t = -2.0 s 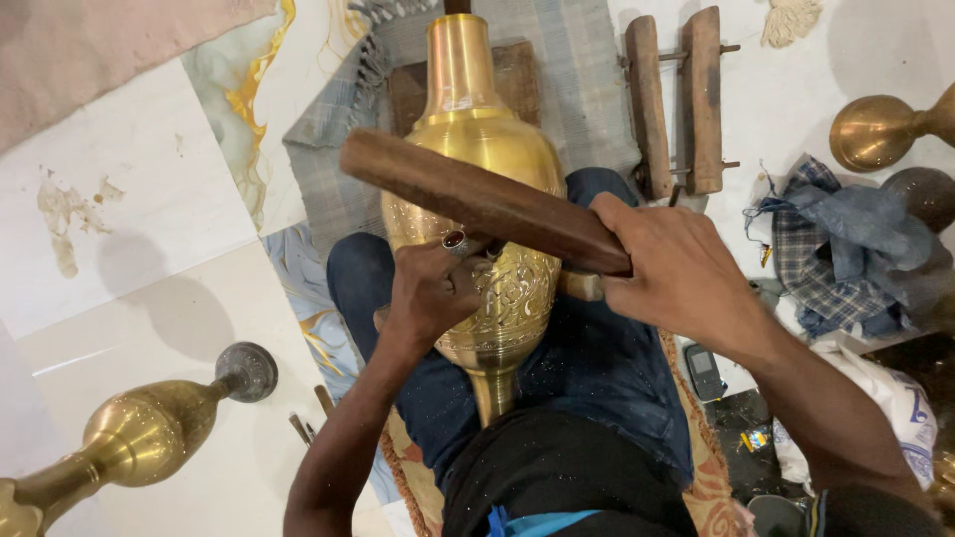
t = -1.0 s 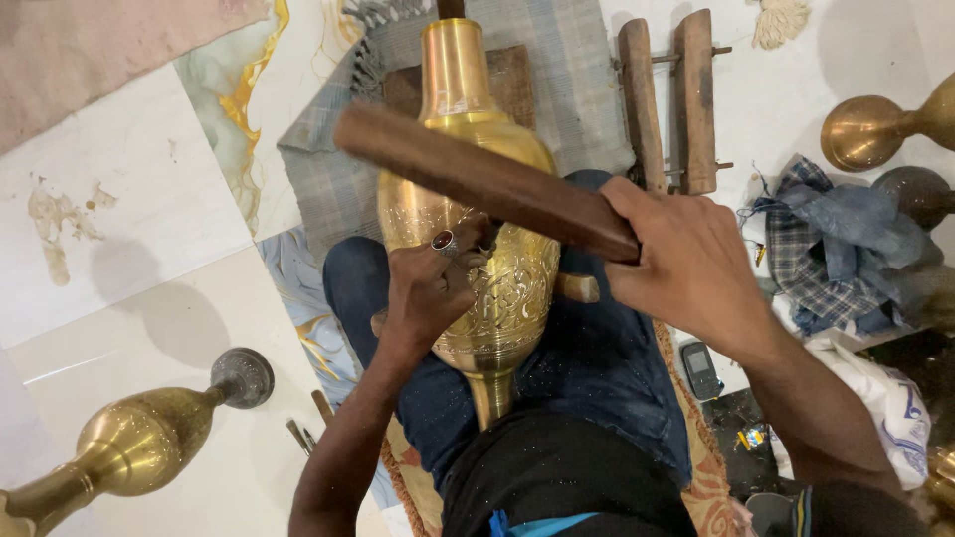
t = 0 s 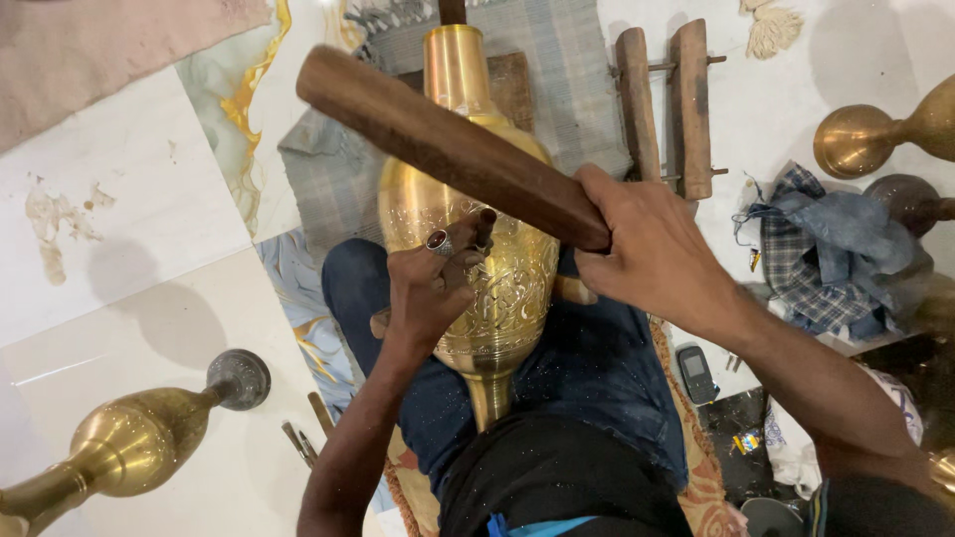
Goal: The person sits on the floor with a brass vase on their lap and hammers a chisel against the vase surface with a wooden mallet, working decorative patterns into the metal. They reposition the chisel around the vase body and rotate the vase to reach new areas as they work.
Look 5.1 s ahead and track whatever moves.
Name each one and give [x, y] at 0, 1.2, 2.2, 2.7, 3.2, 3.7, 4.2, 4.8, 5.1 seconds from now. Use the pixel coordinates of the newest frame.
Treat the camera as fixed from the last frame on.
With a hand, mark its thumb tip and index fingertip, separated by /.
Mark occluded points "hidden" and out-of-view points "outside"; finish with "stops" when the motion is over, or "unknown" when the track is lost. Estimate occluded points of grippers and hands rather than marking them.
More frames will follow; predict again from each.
wooden mallet stick: [455, 151] [449, 165] [702, 265] [632, 190] [458, 235] [391, 218] [382, 222] [371, 212] [383, 217]
small metal chisel: [483, 230] [478, 227] [482, 219] [456, 254] hidden hidden hidden hidden hidden
left hand: [462, 264]/[476, 216] [460, 252]/[468, 215] [485, 252]/[493, 229] [467, 267]/[469, 243] [480, 273]/[473, 250] [471, 275]/[463, 246] [477, 279]/[489, 280] [478, 276]/[464, 249] [482, 283]/[459, 252]
right hand: [589, 246]/[590, 205] [595, 230]/[584, 187] [653, 356]/[669, 335] [616, 300]/[636, 270] [639, 262]/[606, 210] [611, 265]/[590, 204] [604, 255]/[566, 187] [584, 268]/[558, 193] [623, 261]/[592, 201]

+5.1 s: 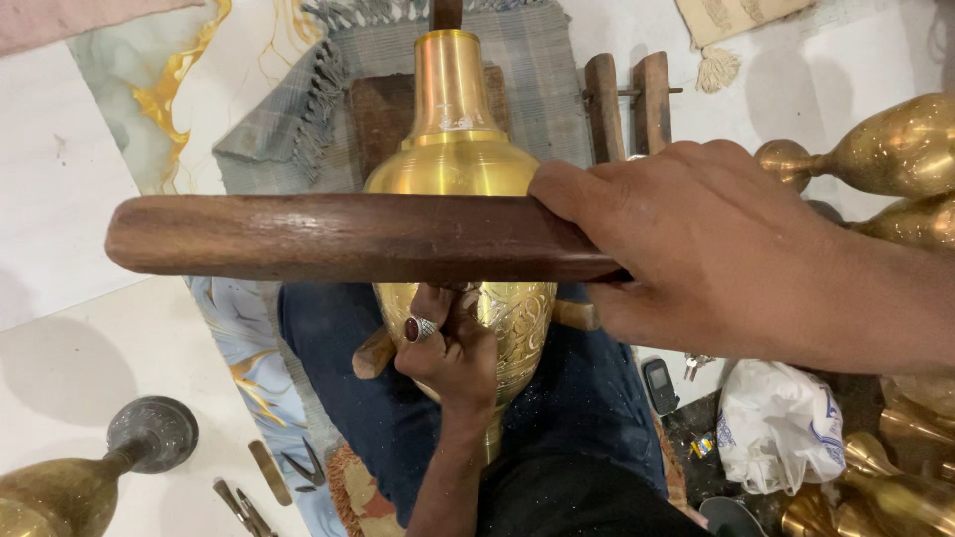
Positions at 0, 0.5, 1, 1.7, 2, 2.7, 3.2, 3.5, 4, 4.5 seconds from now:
wooden mallet stick: [373, 239] [324, 233] [374, 257] [443, 263] [379, 278] [399, 281] [436, 278] [454, 269] [599, 165] [543, 151]
small metal chisel: hidden hidden hidden hidden hidden hidden hidden hidden [455, 271] [489, 280]
left hand: [470, 308]/[446, 275] [471, 308]/[448, 273] [470, 314]/[452, 287] [464, 310]/[451, 281] [459, 313]/[456, 292] [446, 302]/[457, 294] [457, 300]/[456, 283] [464, 293]/[467, 281] [475, 289]/[479, 272] [462, 302]/[479, 266]
right hand: [640, 287]/[606, 225] [602, 284]/[584, 212] [588, 298]/[548, 204] [609, 306]/[582, 216] [599, 300]/[569, 225] [599, 302]/[571, 234] [602, 296]/[559, 225] [650, 291]/[621, 245] [600, 320]/[606, 271] [620, 283]/[628, 232]

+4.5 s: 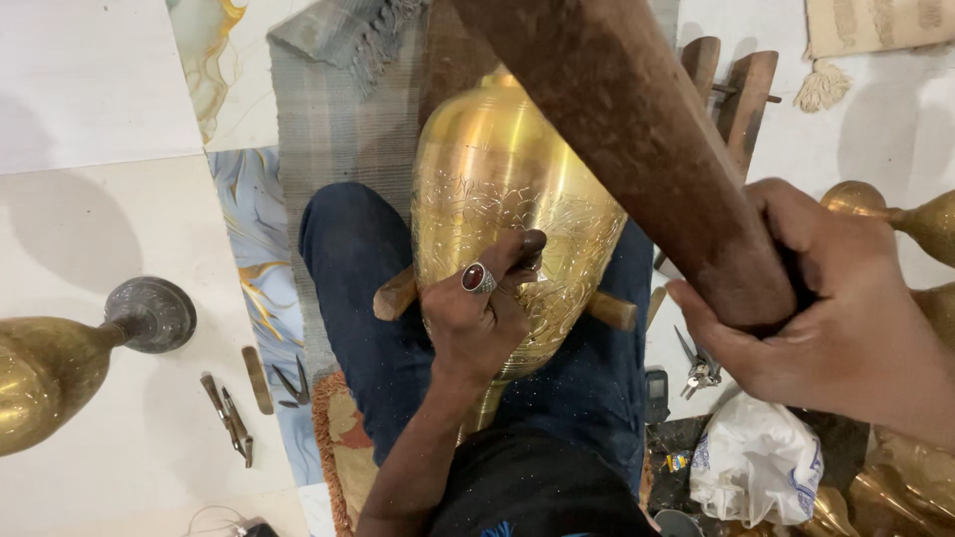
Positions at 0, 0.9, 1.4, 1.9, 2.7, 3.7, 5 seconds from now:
wooden mallet stick: [634, 127] [512, 188] [544, 230] [574, 234] [657, 304] [666, 324] [711, 326]
small metal chisel: [530, 251] [526, 267] [527, 272] [533, 268] [519, 241] [593, 315] [604, 332]
large partly engraved brass vase: [516, 212] [523, 215] [523, 212] [525, 213] [529, 208] [534, 196] [537, 198]
left hand: [495, 266]/[524, 233] [498, 270]/[519, 245] [501, 282]/[521, 247] [505, 279]/[528, 255] [505, 272]/[520, 252] [519, 285]/[584, 293] [542, 291]/[540, 287]
right hand: [673, 290]/[700, 239] [691, 327]/[695, 263] [705, 342]/[704, 274] [726, 346]/[731, 280] [603, 404]/[622, 381] [598, 398]/[618, 382] [621, 372]/[644, 369]

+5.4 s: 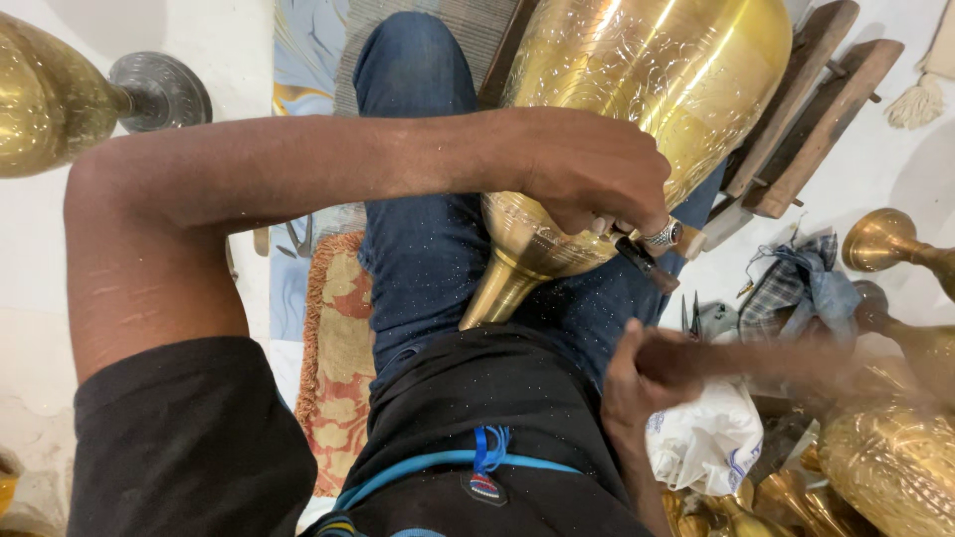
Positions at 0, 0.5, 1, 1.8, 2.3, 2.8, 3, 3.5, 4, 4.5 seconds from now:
wooden mallet stick: [746, 359] [803, 425] [802, 417] [807, 388] [809, 380] [807, 341] [810, 375] [721, 303] [756, 238] [789, 264]
small metal chisel: [645, 264] [644, 261] [646, 258] [651, 257] [653, 254] [656, 254] [657, 247] [661, 239] [661, 235] [661, 231]
left hand: [596, 207]/[606, 201] [601, 191]/[600, 205] [591, 196]/[604, 197] [607, 204]/[612, 199] [610, 195]/[609, 197] [605, 206]/[619, 200] [601, 204]/[601, 197] [608, 199]/[609, 197] [617, 199]/[614, 196] [601, 186]/[618, 196]
right hand: [637, 323]/[668, 328] [641, 322]/[661, 330] [644, 315]/[673, 320] [637, 322]/[667, 327] [640, 322]/[676, 320] [648, 322]/[674, 324] [652, 320]/[672, 324] [662, 326]/[698, 322] [676, 322]/[705, 318] [692, 321]/[720, 319]

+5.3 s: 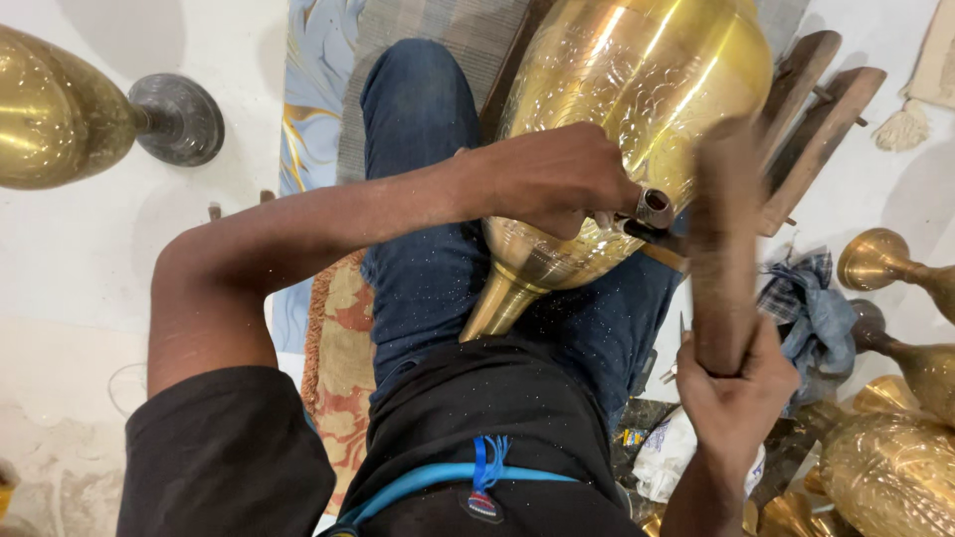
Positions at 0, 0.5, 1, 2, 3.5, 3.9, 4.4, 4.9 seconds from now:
wooden mallet stick: [725, 251] [762, 272] [699, 190] [662, 142] [673, 151] [679, 175] [855, 212] [714, 232]
small metal chisel: [654, 236] [622, 153] [612, 195] [608, 187] [620, 196] [623, 203] [642, 216] [642, 230]
left hand: [587, 201]/[615, 210] [592, 184]/[622, 140] [561, 197]/[611, 175] [555, 178]/[626, 163] [570, 188]/[600, 194] [576, 200]/[601, 202] [572, 196]/[647, 192] [575, 211]/[587, 203]
right hand: [692, 330]/[719, 322] [656, 349]/[675, 324] [678, 322]/[719, 295] [716, 277]/[754, 239] [707, 281]/[750, 256] [700, 290]/[738, 269] [698, 304]/[739, 287] [690, 323]/[730, 312]

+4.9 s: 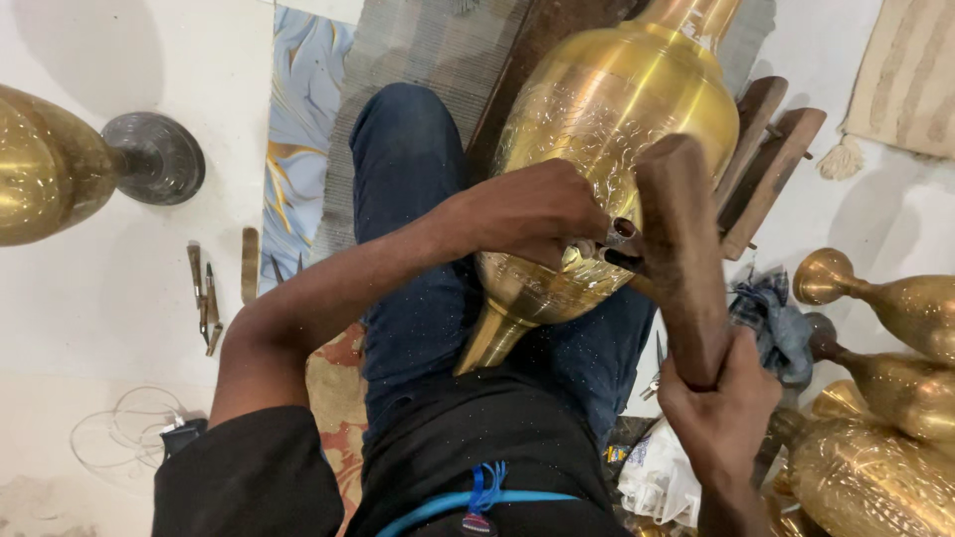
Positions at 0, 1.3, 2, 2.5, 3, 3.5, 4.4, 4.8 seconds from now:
wooden mallet stick: [686, 261] [710, 220] [838, 232] [727, 236] [823, 284] [814, 319] [706, 255] [763, 205]
small metal chisel: [622, 261] [626, 240] [614, 235] [620, 242] [621, 249] [619, 258] [624, 219] [617, 242]
left hand: [558, 243]/[570, 236] [562, 241]/[602, 242] [551, 223]/[621, 214] [559, 232]/[637, 222] [557, 226]/[630, 227] [561, 232]/[614, 238] [562, 219]/[628, 194] [555, 225]/[622, 221]
right hand: [669, 347]/[705, 336] [647, 318]/[672, 308] [677, 300]/[700, 303] [681, 310]/[704, 303] [673, 317]/[705, 314] [667, 327]/[688, 345] [624, 336]/[649, 322] [671, 317]/[697, 310]

